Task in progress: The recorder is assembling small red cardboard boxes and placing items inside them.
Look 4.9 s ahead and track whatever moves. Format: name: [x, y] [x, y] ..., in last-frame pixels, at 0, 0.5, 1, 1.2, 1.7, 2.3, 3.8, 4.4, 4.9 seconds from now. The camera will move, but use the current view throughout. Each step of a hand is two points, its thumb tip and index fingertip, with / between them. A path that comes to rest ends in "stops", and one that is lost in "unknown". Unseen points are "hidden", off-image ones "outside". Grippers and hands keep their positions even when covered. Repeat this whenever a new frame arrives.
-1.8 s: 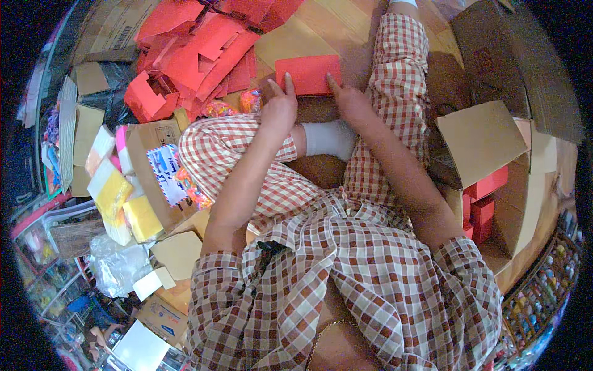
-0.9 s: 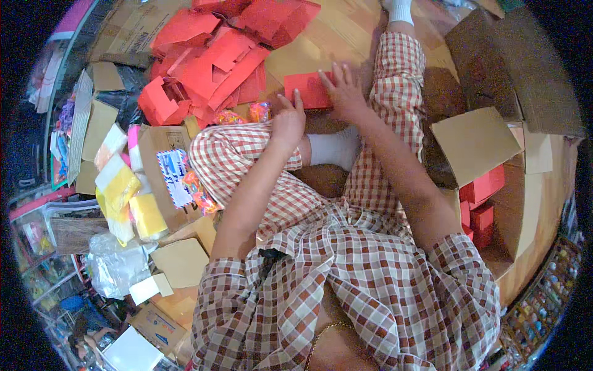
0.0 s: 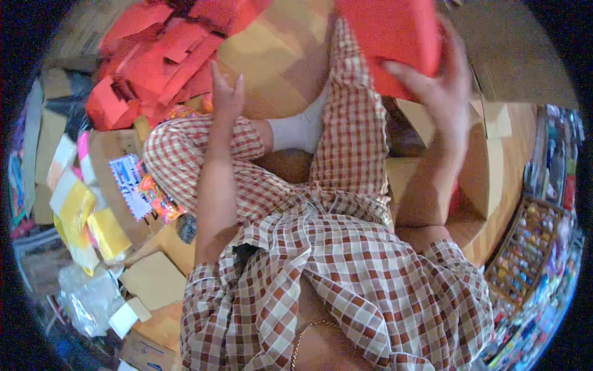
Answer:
red cardboard box: [394, 42] [475, 199] [451, 205] [428, 197] [417, 177] [441, 188] stops
red cardboard box: [167, 56] [167, 56] [167, 56] [167, 56] [167, 56] [170, 55] [304, 87] [294, 89] [267, 90]
left hand: [242, 77]/[214, 63] [247, 81]/[225, 61] [236, 97]/[226, 75] [237, 102]/[232, 80] [241, 104]/[235, 89] [198, 75]/[184, 61] [255, 112]/[236, 81] [258, 91]/[245, 56] [192, 65]/[214, 64]
right hand: [396, 65]/[433, 26] [474, 207]/[488, 191] [458, 226]/[464, 197] [441, 222]/[442, 187] [416, 199]/[442, 176] [451, 159]/[464, 141] [349, 74]/[340, 59] [336, 78]/[307, 95] [334, 90]/[313, 75]

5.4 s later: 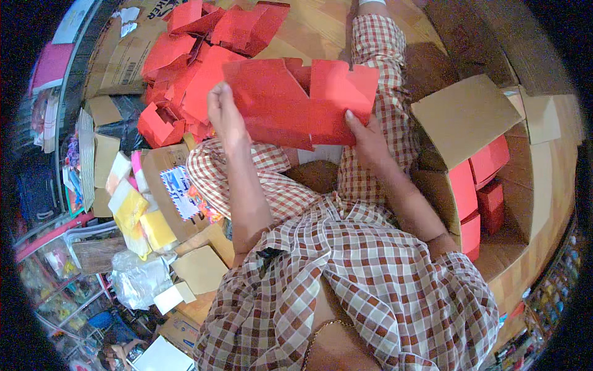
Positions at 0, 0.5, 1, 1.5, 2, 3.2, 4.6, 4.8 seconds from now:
red cardboard box: [301, 102] [314, 106] [292, 108] [291, 97] [315, 118] [292, 126] [316, 107] [318, 110]
left hand: [215, 87]/[225, 81] [254, 98]/[260, 86] [227, 108]/[246, 86] [278, 135]/[246, 102] [344, 169]/[320, 129] [275, 147]/[258, 106] [309, 127]/[292, 88] [318, 118]/[302, 88]
right hand: [343, 115]/[340, 105] [383, 82]/[361, 74] [354, 71]/[334, 73] [365, 53]/[342, 58] [315, 99]/[317, 76] [328, 94]/[303, 79] [347, 99]/[327, 74] [347, 96]/[326, 78]

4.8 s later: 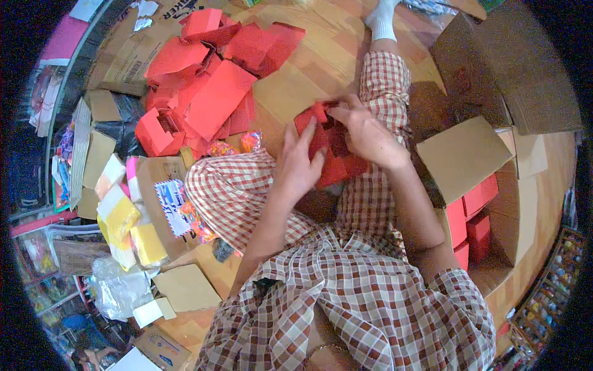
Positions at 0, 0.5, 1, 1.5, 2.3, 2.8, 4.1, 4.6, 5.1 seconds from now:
red cardboard box: [329, 144] [328, 138] [328, 147] [329, 150] [316, 153] [315, 156] [323, 147] [324, 120] [327, 118]
left hand: [322, 150]/[310, 119] [317, 142]/[307, 115] [314, 151]/[300, 106] [320, 161]/[314, 124] [308, 147]/[300, 122] [305, 147]/[272, 127] [344, 201]/[365, 203] [225, 149]/[210, 134] [210, 217]/[186, 217]
right hand: [352, 131]/[334, 111] [354, 163]/[343, 126] [346, 145]/[351, 125] [349, 134]/[357, 125] [326, 174]/[338, 138] [326, 165]/[349, 125] [353, 122]/[345, 119] [351, 115]/[350, 109] [352, 117]/[353, 110]

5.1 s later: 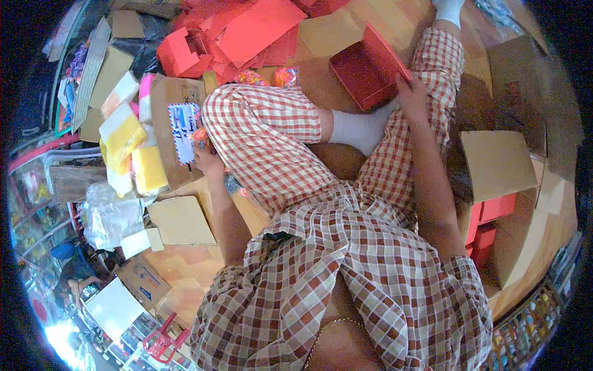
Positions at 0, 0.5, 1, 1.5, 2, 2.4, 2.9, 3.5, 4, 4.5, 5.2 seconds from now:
red cardboard box: [369, 69] [366, 67] [368, 69] [355, 76] [343, 64] [336, 70] [337, 69] [339, 71] [340, 73] [342, 73] [349, 75]
bunch of colorful and black packets: [201, 141] [203, 141] [199, 143] [284, 83] [323, 104] [332, 94] [342, 82] [359, 80] [345, 77] [347, 76] [358, 72]
left hand: [218, 144]/[192, 140] [217, 141]/[195, 140] [208, 153]/[196, 152] [277, 105]/[266, 81] [311, 115]/[312, 108] [311, 77]/[330, 82] [325, 73]/[328, 72] [341, 97]/[353, 80] [339, 93]/[350, 79] [348, 113]/[356, 100] [327, 74]/[325, 64]
right hand: [395, 75]/[397, 69] [401, 74]/[397, 70] [398, 75]/[397, 69] [381, 73]/[385, 61] [363, 72]/[370, 52] [365, 75]/[362, 58] [367, 76]/[363, 59] [370, 77]/[368, 59] [369, 79]/[369, 63] [367, 81]/[373, 66] [383, 80]/[389, 64]

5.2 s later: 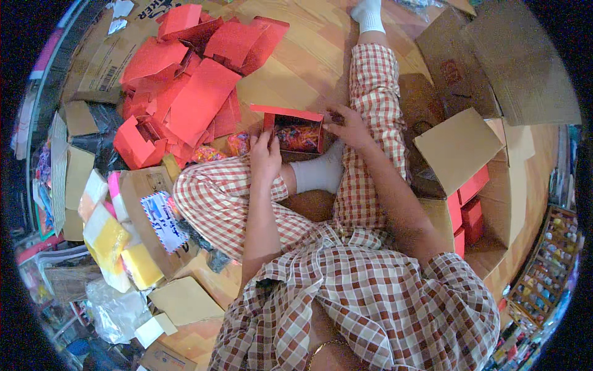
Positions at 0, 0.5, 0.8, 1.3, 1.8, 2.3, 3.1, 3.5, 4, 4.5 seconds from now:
red cardboard box: [295, 131] [289, 127] [285, 129] [282, 128] [286, 132] [296, 137] [292, 126] [292, 133] [305, 147] [307, 143]
bunch of colorful and black packets: [298, 137] [298, 137] [298, 137] [298, 137] [298, 137] [300, 143] [288, 130] [289, 144] [302, 158] hidden
left hand: [275, 139]/[270, 129] [274, 139]/[268, 125] [261, 127]/[238, 114] [260, 115]/[255, 107] [267, 128]/[257, 110] [249, 118]/[261, 107] [259, 123]/[268, 119] [268, 116]/[280, 115] [289, 140]/[270, 127] [298, 141]/[292, 131]
right hand: [326, 124]/[328, 105] [316, 120]/[317, 111] [313, 124]/[317, 111] [303, 131]/[311, 110] [307, 129]/[311, 106] [329, 121]/[330, 116] [319, 138]/[321, 109] [310, 165]/[311, 119] [317, 156]/[329, 124] [319, 152]/[324, 118]

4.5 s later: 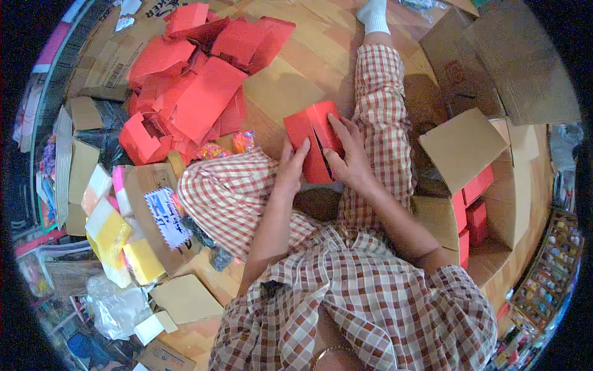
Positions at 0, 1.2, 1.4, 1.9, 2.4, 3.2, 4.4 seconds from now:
red cardboard box: [315, 141] [307, 137] [305, 136] [302, 133] [304, 132] [374, 128] [474, 230]
left hand: [306, 139]/[300, 128] [302, 141]/[294, 126] [299, 140]/[292, 125] [293, 137]/[289, 125] [284, 136]/[292, 126] [265, 129]/[280, 120] [264, 134]/[270, 133]
right hand: [327, 150]/[333, 116] [329, 141]/[328, 116] [322, 142]/[324, 115] [304, 154]/[319, 116] [289, 160]/[306, 117] [394, 150]/[394, 116] [485, 238]/[490, 229]

